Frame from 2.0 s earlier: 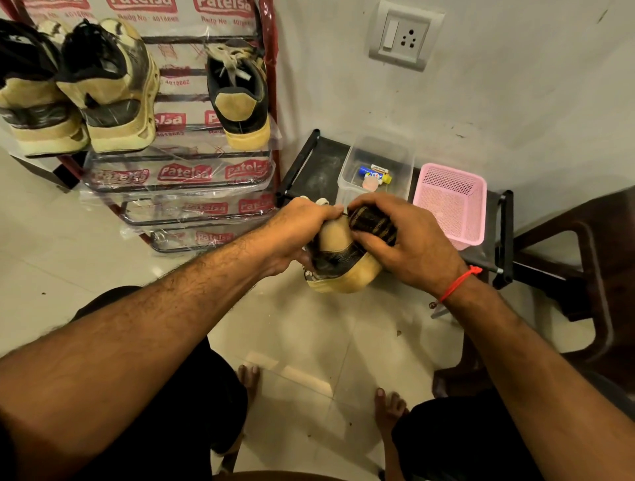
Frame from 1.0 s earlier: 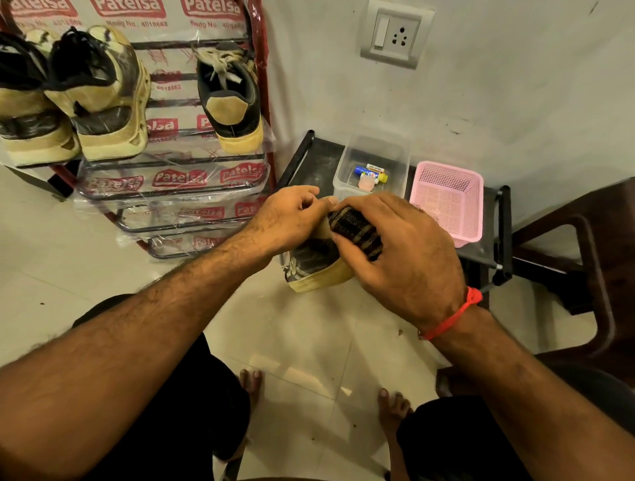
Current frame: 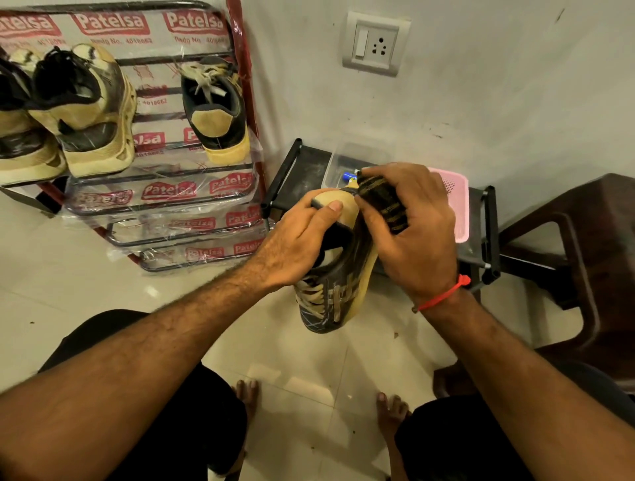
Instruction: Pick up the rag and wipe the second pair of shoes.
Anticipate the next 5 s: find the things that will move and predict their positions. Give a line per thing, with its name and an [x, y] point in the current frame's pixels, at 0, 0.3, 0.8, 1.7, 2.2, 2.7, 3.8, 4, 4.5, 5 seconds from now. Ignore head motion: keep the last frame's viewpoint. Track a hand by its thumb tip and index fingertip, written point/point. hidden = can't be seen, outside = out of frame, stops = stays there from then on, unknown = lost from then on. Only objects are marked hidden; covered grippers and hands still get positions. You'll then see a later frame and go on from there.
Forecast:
grey sneaker with tan stripes and sole: [335, 268] [339, 228] [344, 214] [330, 200] [340, 245] [336, 281] [314, 276] [324, 297] [309, 284] [311, 266]
dark checked rag: [383, 202] [380, 194] [372, 194] [360, 226] [384, 196] [376, 194] [321, 255] [361, 208] [313, 252] [341, 221]
left hand: [337, 205]/[344, 205] [338, 210]/[344, 190] [353, 224]/[355, 202] [323, 189]/[326, 171] [346, 213]/[346, 199] [340, 208]/[348, 215] [284, 167]/[299, 198] [330, 199]/[333, 225] [301, 186]/[309, 210] [277, 168]/[294, 202]
right hand: [363, 199]/[370, 174] [363, 200]/[363, 177] [362, 196]/[363, 176] [352, 221]/[351, 205] [371, 193]/[372, 178] [370, 199]/[366, 178] [320, 250]/[311, 220] [359, 202]/[358, 179] [311, 244]/[310, 224] [331, 229]/[333, 203]

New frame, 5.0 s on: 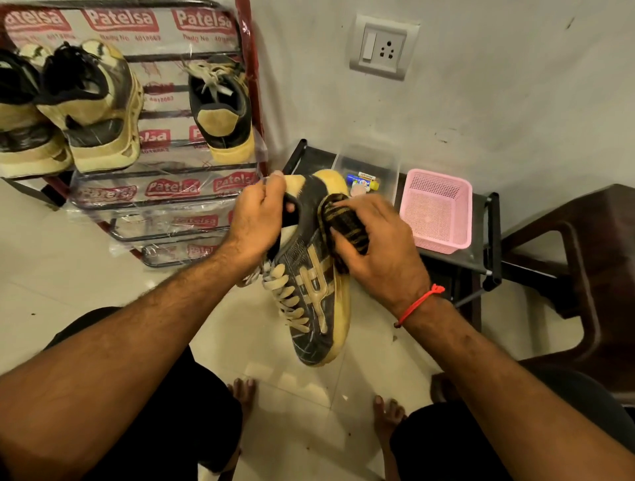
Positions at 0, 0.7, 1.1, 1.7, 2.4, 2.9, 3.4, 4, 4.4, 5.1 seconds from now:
grey sneaker with tan stripes and sole: [312, 268] [305, 285] [317, 291] [310, 297] [306, 268] [302, 297] [304, 304] [303, 311] [292, 309] [295, 306]
dark checked rag: [343, 224] [346, 227] [366, 219] [347, 237] [329, 245] [322, 259] [318, 253] [301, 262] [297, 313] [328, 249]
left hand: [281, 170]/[296, 204] [295, 185]/[304, 214] [334, 220]/[340, 227] [315, 205]/[327, 217] [263, 167]/[284, 199] [281, 184]/[289, 216] [286, 185]/[287, 216] [290, 193]/[290, 221] [282, 192]/[280, 222] [291, 186]/[287, 221]
right hand: [332, 232]/[336, 206] [328, 238]/[331, 221] [354, 215]/[356, 198] [326, 245]/[331, 230] [317, 250]/[320, 229] [303, 283]/[298, 257] [306, 255]/[306, 229] [293, 272]/[298, 245] [287, 324]/[286, 297] [324, 251]/[320, 229]

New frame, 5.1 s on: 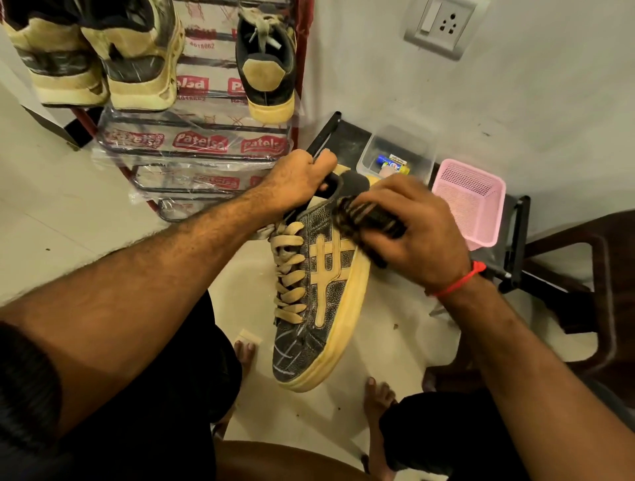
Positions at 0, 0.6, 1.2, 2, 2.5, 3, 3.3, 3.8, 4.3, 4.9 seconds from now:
grey sneaker with tan stripes and sole: [319, 276] [328, 258] [371, 241] [370, 210] [337, 195] [328, 189] [334, 201] [326, 175] [319, 175] [321, 187]
dark checked rag: [365, 222] [356, 240] [414, 214] [422, 201] [365, 239] [383, 216] [396, 216] [380, 211] [350, 235] [395, 212]
left hand: [333, 152]/[324, 188] [314, 137]/[315, 173] [373, 207]/[365, 205] [380, 179]/[354, 167] [342, 125]/[324, 142] [321, 111]/[308, 131] [339, 141]/[311, 140] [330, 126]/[304, 116] [316, 127]/[295, 118] [312, 134]/[295, 120]
right hand: [362, 223]/[359, 200] [352, 244]/[347, 223] [407, 192]/[406, 190] [420, 177]/[418, 175] [354, 250]/[348, 231] [376, 218]/[376, 197] [388, 202]/[391, 193] [367, 223]/[367, 201] [339, 246]/[343, 229] [384, 217]/[389, 199]

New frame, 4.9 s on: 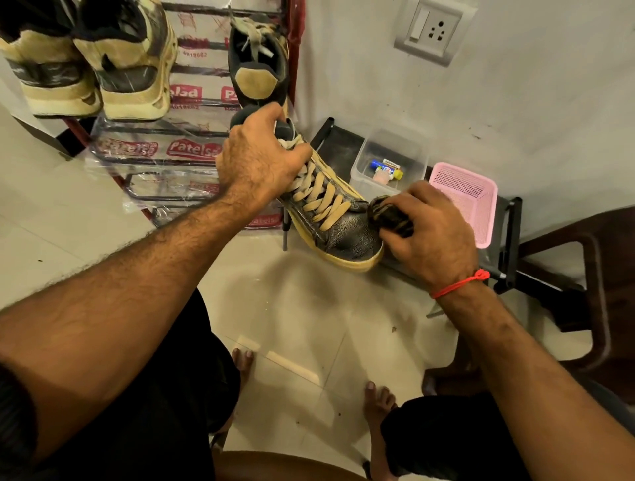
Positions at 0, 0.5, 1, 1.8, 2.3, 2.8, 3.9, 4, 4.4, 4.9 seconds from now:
grey sneaker with tan stripes and sole: [316, 193] [309, 193] [316, 201] [317, 197] [326, 209] [315, 206] [315, 233] [315, 241] [321, 251] [309, 224]
dark checked rag: [389, 216] [376, 237] [352, 244] [350, 247] [411, 210] [361, 256] [360, 294] [367, 300] [383, 255] [358, 286]
left hand: [306, 141]/[289, 128] [297, 137]/[279, 126] [314, 148]/[296, 136] [322, 147]/[301, 140] [336, 160]/[311, 154] [319, 155]/[295, 149] [327, 157]/[307, 171] [330, 164]/[312, 178] [343, 173]/[323, 184] [316, 144]/[301, 158]
right hand: [378, 222]/[383, 204] [357, 250]/[357, 231] [345, 249]/[348, 229] [343, 255]/[346, 232] [402, 201]/[404, 183] [344, 266]/[335, 241] [329, 270]/[322, 259] [329, 282]/[322, 271] [367, 232]/[362, 218] [329, 265]/[326, 254]

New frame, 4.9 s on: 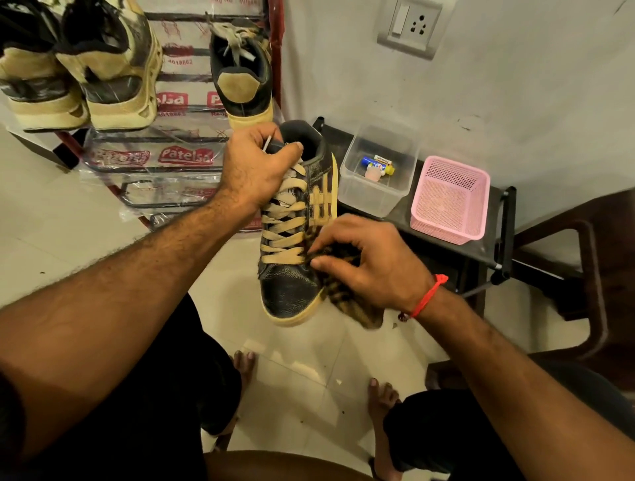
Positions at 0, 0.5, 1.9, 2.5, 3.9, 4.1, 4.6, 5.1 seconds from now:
grey sneaker with tan stripes and sole: [296, 223] [304, 223] [365, 205] [391, 214] [358, 204] [359, 205] [356, 202] [355, 189]
dark checked rag: [344, 283] [365, 254] [444, 207] [475, 209] [394, 220] [405, 219] [402, 214] [335, 275]
left hand: [299, 144]/[284, 158] [301, 146]/[288, 159] [349, 172]/[332, 198] [379, 226]/[360, 202] [343, 163]/[331, 169] [348, 163]/[332, 175] [338, 158]/[325, 184] [324, 152]/[316, 182]
right hand: [314, 263]/[312, 252] [343, 231]/[343, 220] [463, 167]/[471, 152] [493, 163]/[498, 153] [397, 181]/[398, 171] [409, 172]/[409, 163] [395, 178]/[395, 168] [323, 234]/[322, 221]

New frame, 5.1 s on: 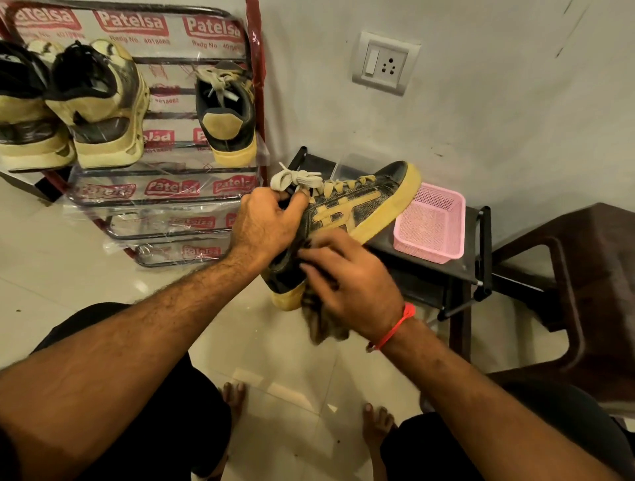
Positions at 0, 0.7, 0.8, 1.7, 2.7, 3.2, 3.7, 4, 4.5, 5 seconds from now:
grey sneaker with tan stripes and sole: [337, 218] [329, 225] [337, 216] [326, 230] [338, 222] [335, 218] [333, 227] [333, 222] [330, 228] [304, 224]
dark checked rag: [321, 303] [342, 304] [345, 284] [320, 240] [336, 235] [349, 228] [379, 220] [311, 257] [365, 219] [361, 226]
left hand: [306, 185]/[299, 213] [299, 187]/[297, 208] [302, 185]/[305, 200] [306, 190]/[295, 222] [319, 190]/[302, 215] [306, 181]/[293, 213] [305, 184]/[293, 218] [302, 186]/[292, 220] [307, 184]/[297, 217] [284, 166]/[280, 201]
right hand: [308, 263]/[307, 250] [319, 256]/[315, 246] [332, 239]/[329, 226] [325, 255]/[314, 225] [349, 239]/[334, 221] [349, 244]/[341, 223] [371, 233]/[365, 209] [306, 270]/[295, 253] [365, 235]/[358, 216] [366, 231]/[356, 213]

